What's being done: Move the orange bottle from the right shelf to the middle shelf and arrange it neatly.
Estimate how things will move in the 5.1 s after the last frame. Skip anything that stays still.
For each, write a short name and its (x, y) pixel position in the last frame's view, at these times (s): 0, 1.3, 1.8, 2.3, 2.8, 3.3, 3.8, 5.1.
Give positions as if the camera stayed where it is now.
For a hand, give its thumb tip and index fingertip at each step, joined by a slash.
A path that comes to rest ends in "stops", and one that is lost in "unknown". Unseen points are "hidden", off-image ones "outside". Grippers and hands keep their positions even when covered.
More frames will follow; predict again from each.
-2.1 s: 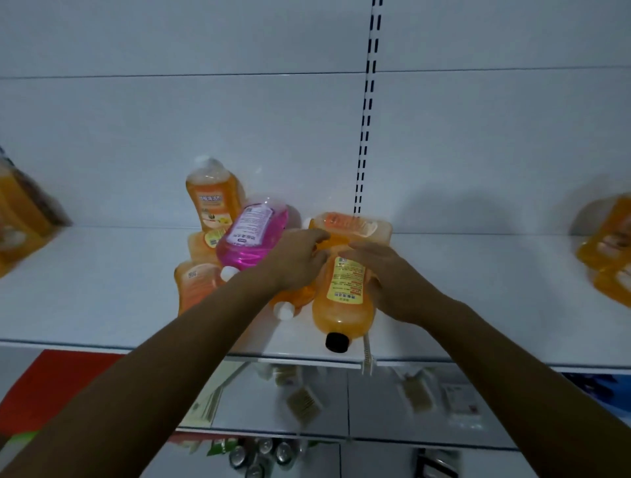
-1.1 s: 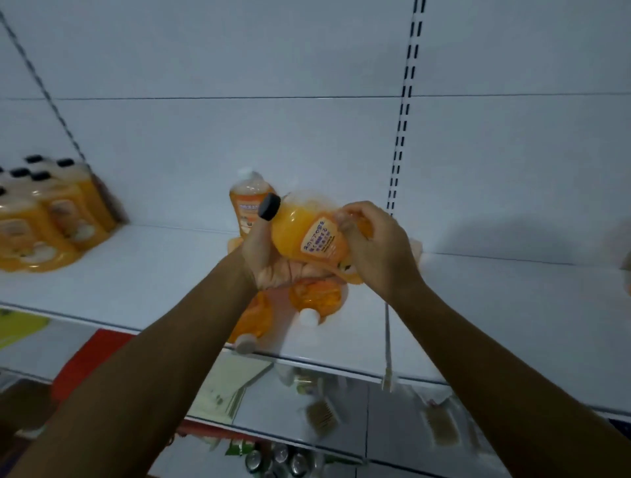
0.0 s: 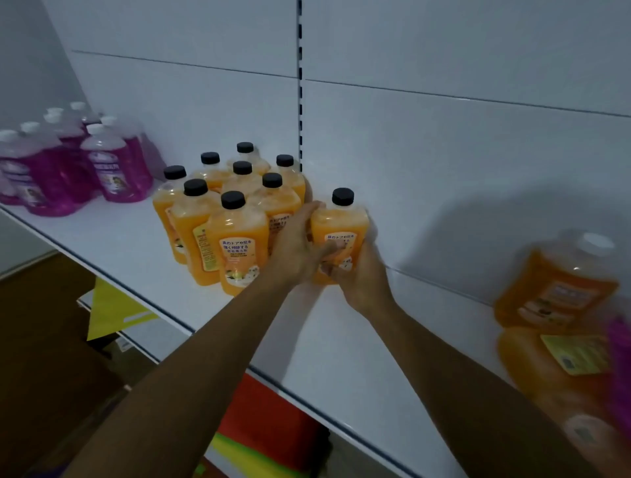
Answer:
orange bottle with white cap: (557, 286) (551, 281) (586, 238) outside hidden hidden hidden hidden
left hand: (343, 241)/(324, 202) (543, 307)/(517, 272) (565, 252)/(534, 210) outside unknown
right hand: (326, 260)/(335, 242) (556, 286)/(583, 240) (575, 224)/(627, 174) unknown

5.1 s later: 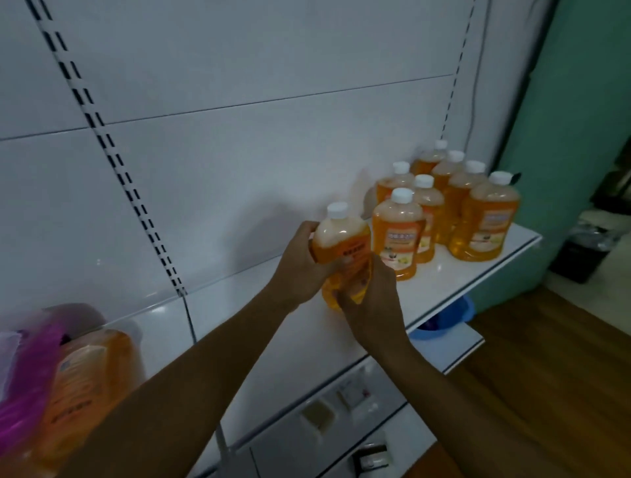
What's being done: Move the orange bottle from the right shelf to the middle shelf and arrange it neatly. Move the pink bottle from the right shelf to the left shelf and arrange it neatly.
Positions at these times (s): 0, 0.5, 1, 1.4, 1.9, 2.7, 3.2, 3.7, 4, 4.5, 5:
orange bottle with white cap: (342, 256) (381, 252) (387, 240) stops
pink bottle with white cap: (22, 384) (22, 384) (22, 384) outside outside hidden hidden hidden hidden hidden hidden
left hand: (352, 259)/(332, 230) (383, 256)/(370, 221) (250, 259)/(237, 231) outside outside unknown
right hand: (331, 289)/(359, 257) (369, 276)/(402, 255) (255, 302)/(272, 272) (7, 388)/(26, 319) outside unknown

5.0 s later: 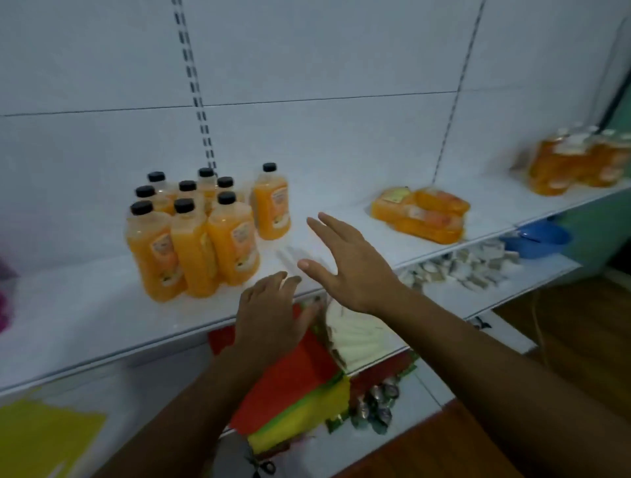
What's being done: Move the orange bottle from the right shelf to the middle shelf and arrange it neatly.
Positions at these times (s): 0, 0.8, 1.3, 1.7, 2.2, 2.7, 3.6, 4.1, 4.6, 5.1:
orange bottle with white cap: (429, 224) (427, 224) (438, 224) (513, 204) (539, 185) (539, 181) (544, 176) stops
orange bottle with white cap: (441, 202) (441, 202) (441, 202) (441, 202) (441, 202) (441, 202) (442, 203) (494, 165) (518, 164) (528, 161)
left hand: (319, 302)/(299, 278) (422, 231)/(408, 206) (439, 231)/(426, 204) (532, 212)/(516, 202) (550, 181)/(535, 184) (557, 173)/(537, 181) (438, 207)/(425, 190) (496, 176)/(476, 169) (513, 178)/(503, 173) (514, 178)/(492, 166)
right hand: (300, 257)/(310, 214) (441, 233)/(450, 203) (455, 224)/(452, 202) (542, 201)/(542, 181) (553, 171)/(566, 152) (551, 165)/(571, 144) (454, 221)/(442, 193) (502, 157)/(504, 144) (527, 159)/(531, 137) (527, 175)/(528, 153)

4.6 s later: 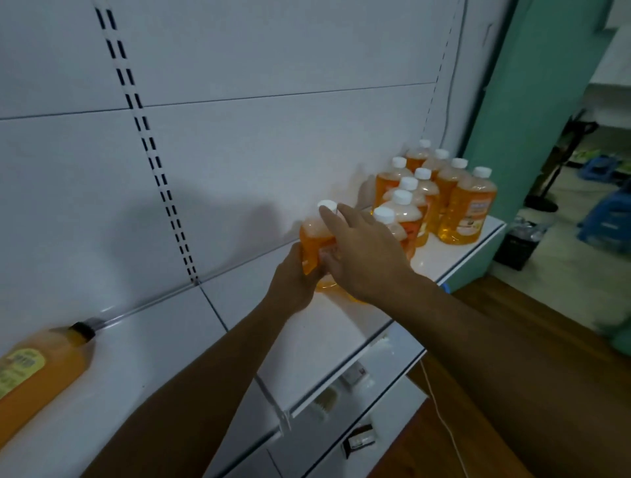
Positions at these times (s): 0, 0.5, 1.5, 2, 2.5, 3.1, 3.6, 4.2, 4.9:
orange bottle with white cap: (320, 244) (334, 240) hidden hidden hidden hidden hidden hidden hidden
orange bottle with black cap: (35, 376) (35, 376) (19, 385) outside outside outside outside outside outside
left hand: (322, 264)/(313, 249) (323, 263)/(296, 234) (0, 429)/outside outside unknown
right hand: (320, 248)/(323, 200) (332, 269)/(332, 225) (3, 362)/(44, 365) outside unknown

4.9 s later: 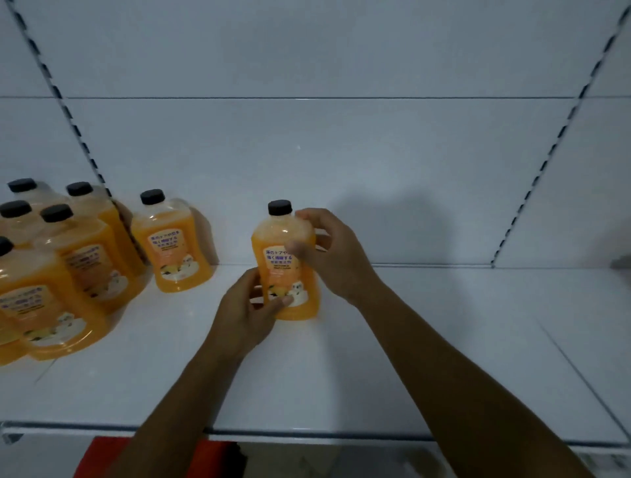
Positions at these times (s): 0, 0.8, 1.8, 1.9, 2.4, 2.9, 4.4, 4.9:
orange bottle with black cap: (172, 243) (172, 243) (172, 243) (176, 248) (346, 249) (422, 257) (429, 259) (429, 259)
orange bottle with black cap: (286, 263) (427, 238) (425, 209) stops
left hand: (292, 290)/(281, 270) (412, 267)/(397, 247) (186, 283)/(167, 263) (198, 279)/(180, 259) (350, 288)/(336, 265) (412, 290)/(400, 264) (223, 307)/(206, 294) (59, 334)/(18, 324)
right hand: (285, 241)/(295, 214) (437, 225)/(451, 191) (163, 233)/(178, 201) (171, 238)/(183, 209) (352, 234)/(362, 202) (433, 248)/(449, 214) (256, 258)/(258, 223) (7, 296)/(27, 234)

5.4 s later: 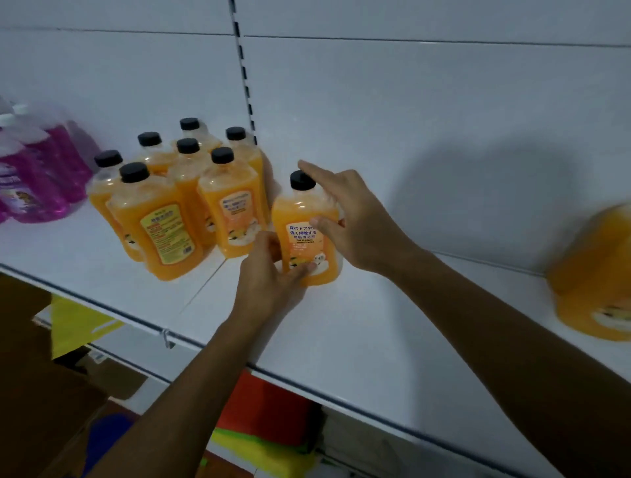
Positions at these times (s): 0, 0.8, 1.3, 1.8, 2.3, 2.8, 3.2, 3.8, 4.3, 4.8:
orange bottle with black cap: (307, 232) (539, 235) (536, 237) (536, 237) (536, 237) (536, 237) (536, 237) (536, 237) (536, 237) hidden
orange bottle with black cap: (234, 204) (234, 204) (234, 204) (234, 204) (253, 208) (430, 236) (538, 257) (570, 258) (615, 243) hidden
left hand: (316, 259)/(294, 233) (519, 260)/(499, 232) (470, 261)/(446, 230) (247, 243)/(219, 221) (258, 231)/(248, 204) (415, 259)/(410, 233) (494, 279)/(494, 250) (521, 280)/(516, 263) (454, 276)/(433, 245) (220, 254)/(214, 243)
right hand: (314, 218)/(309, 161) (577, 205)/(568, 173) (506, 198)/(528, 141) (267, 203)/(276, 165) (264, 199)/(270, 171) (438, 223)/(462, 199) (552, 245)/(575, 214) (563, 247)/(596, 214) (495, 228)/(531, 184) (252, 225)/(267, 195)

